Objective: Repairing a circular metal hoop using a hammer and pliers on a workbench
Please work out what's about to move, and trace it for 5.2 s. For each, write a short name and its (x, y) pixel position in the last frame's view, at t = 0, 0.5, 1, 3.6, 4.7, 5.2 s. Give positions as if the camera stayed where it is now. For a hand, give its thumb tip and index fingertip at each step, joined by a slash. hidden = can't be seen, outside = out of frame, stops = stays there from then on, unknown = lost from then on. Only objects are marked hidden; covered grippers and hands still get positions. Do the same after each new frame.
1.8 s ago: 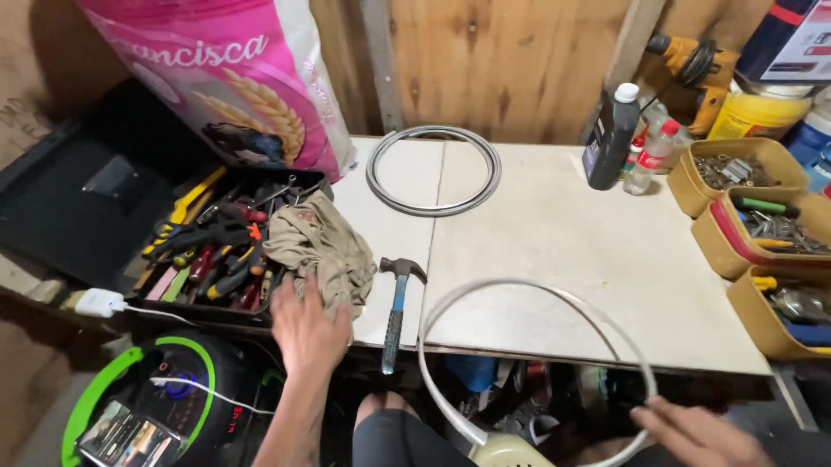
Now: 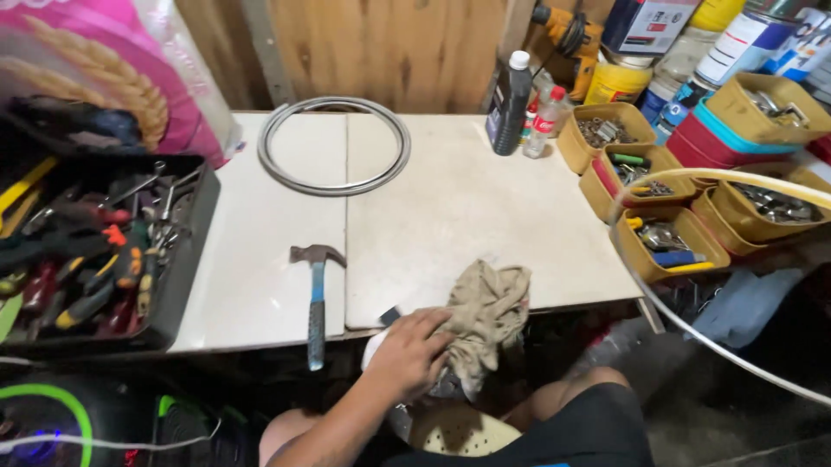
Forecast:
thin open gold and silver metal hoop: hidden hidden hidden (551, 212) (534, 237) (535, 242)
beige cloth rag: (478, 324) hidden hidden hidden (217, 257) (263, 302)
left hand: (450, 353)/(454, 335) (363, 370)/(354, 372) (343, 350)/(326, 346) (298, 397)/(291, 402) outside (263, 348)/(260, 345)

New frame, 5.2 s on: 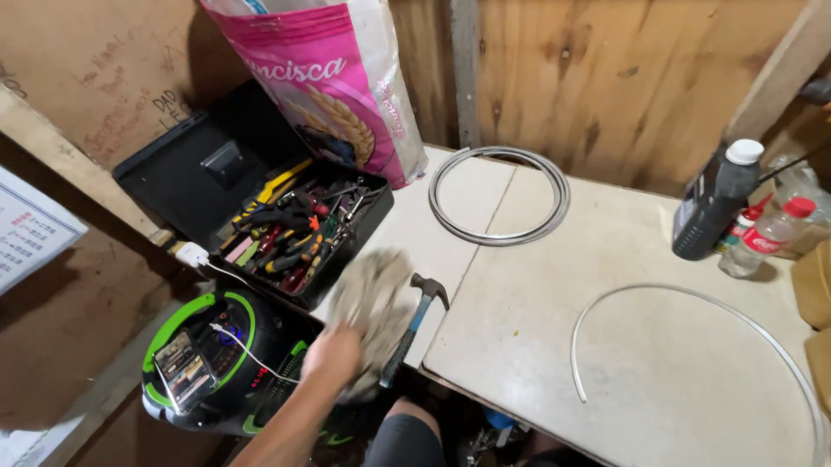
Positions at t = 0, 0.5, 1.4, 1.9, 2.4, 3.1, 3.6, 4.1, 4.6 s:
thin open gold and silver metal hoop: (694, 386) (696, 392) (678, 384) (665, 379) (665, 379) (665, 379) (665, 379) (662, 379) (700, 334)
beige cloth rag: (373, 311) (393, 241) (279, 392) (410, 137) (295, 368) (393, 244) stops
blue-handled claw hammer: (414, 326) (414, 326) (414, 326) (414, 326) (414, 326) (402, 359) (388, 325) (380, 304) (383, 308)
left hand: (354, 347)/(355, 343) (386, 208)/(401, 171) (266, 381)/(288, 381) (357, 196)/(367, 173) (279, 324)/(293, 326) (394, 329)/(363, 331) unknown

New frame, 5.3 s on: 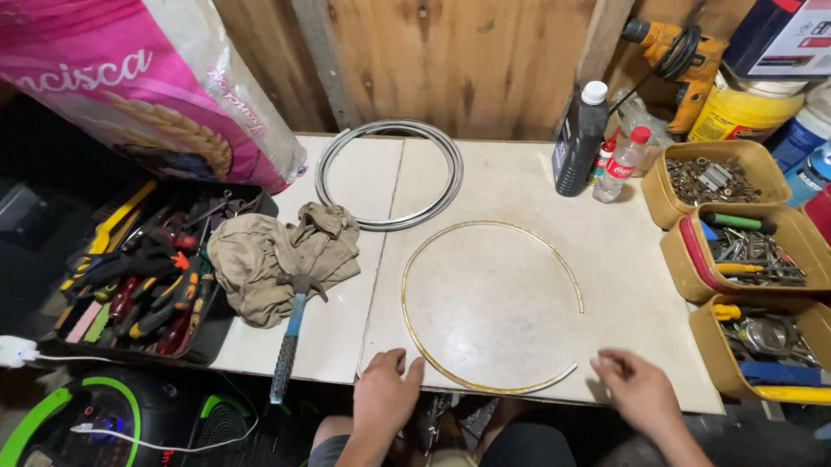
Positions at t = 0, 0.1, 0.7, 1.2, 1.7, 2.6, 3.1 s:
thin open gold and silver metal hoop: (492, 307) (492, 307) (492, 307) (487, 312) (503, 310) (513, 306) (513, 307)
left hand: (420, 360)/(404, 355) (425, 348)/(404, 344) (486, 398)/(480, 378) (472, 401)/(457, 397) (485, 396)/(472, 392) (529, 386)/(512, 389) (507, 393)/(492, 391)
right hand: (595, 365)/(598, 359) (591, 343)/(600, 331) (573, 346)/(570, 338) (554, 382)/(558, 376) (553, 397)/(556, 390) stops

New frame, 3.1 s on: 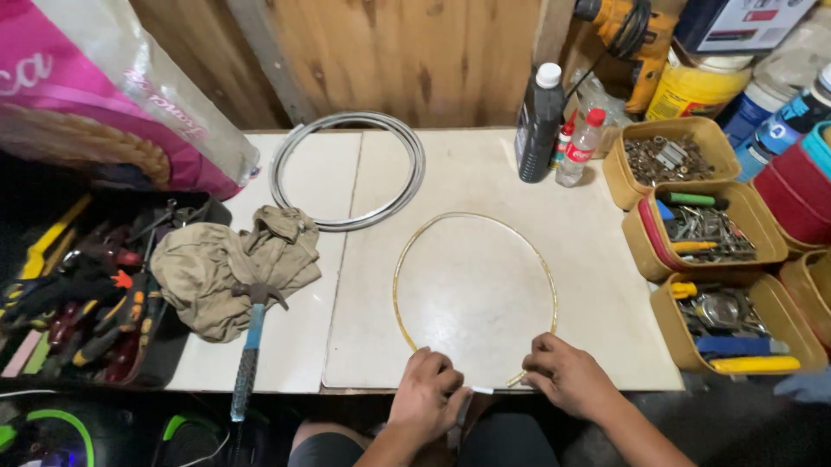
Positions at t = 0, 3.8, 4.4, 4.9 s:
thin open gold and silver metal hoop: (475, 301) (491, 310) stops
left hand: (474, 387)/(459, 385) (422, 364)/(418, 344) (462, 377)/(437, 348) (483, 393)/(459, 356)

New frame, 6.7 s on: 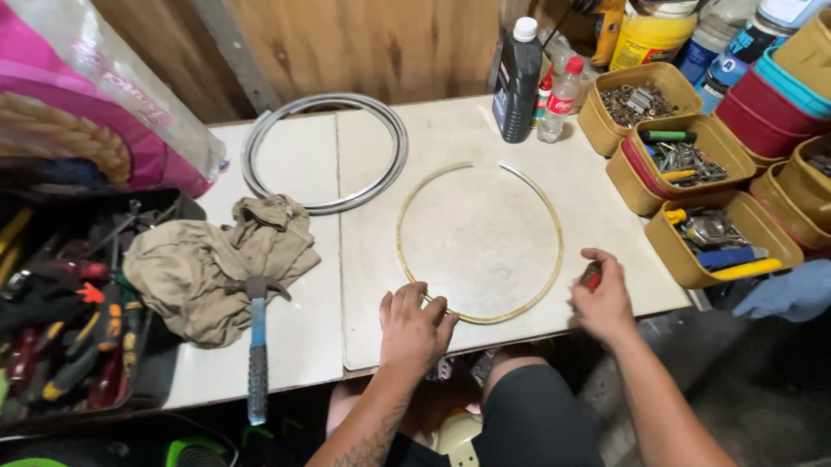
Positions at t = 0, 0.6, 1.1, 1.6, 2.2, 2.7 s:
thin open gold and silver metal hoop: (480, 241) (480, 230) (497, 213) (499, 204) stops
small red and black tool: (591, 275) (528, 284) hidden hidden hidden hidden
left hand: (455, 317)/(443, 307) (462, 314)/(446, 299) (479, 317)/(461, 307) (480, 309)/(453, 311) stops
right hand: (577, 287)/(587, 253) (524, 292)/(530, 264) (518, 319)/(529, 295) (516, 314)/(545, 291) stops

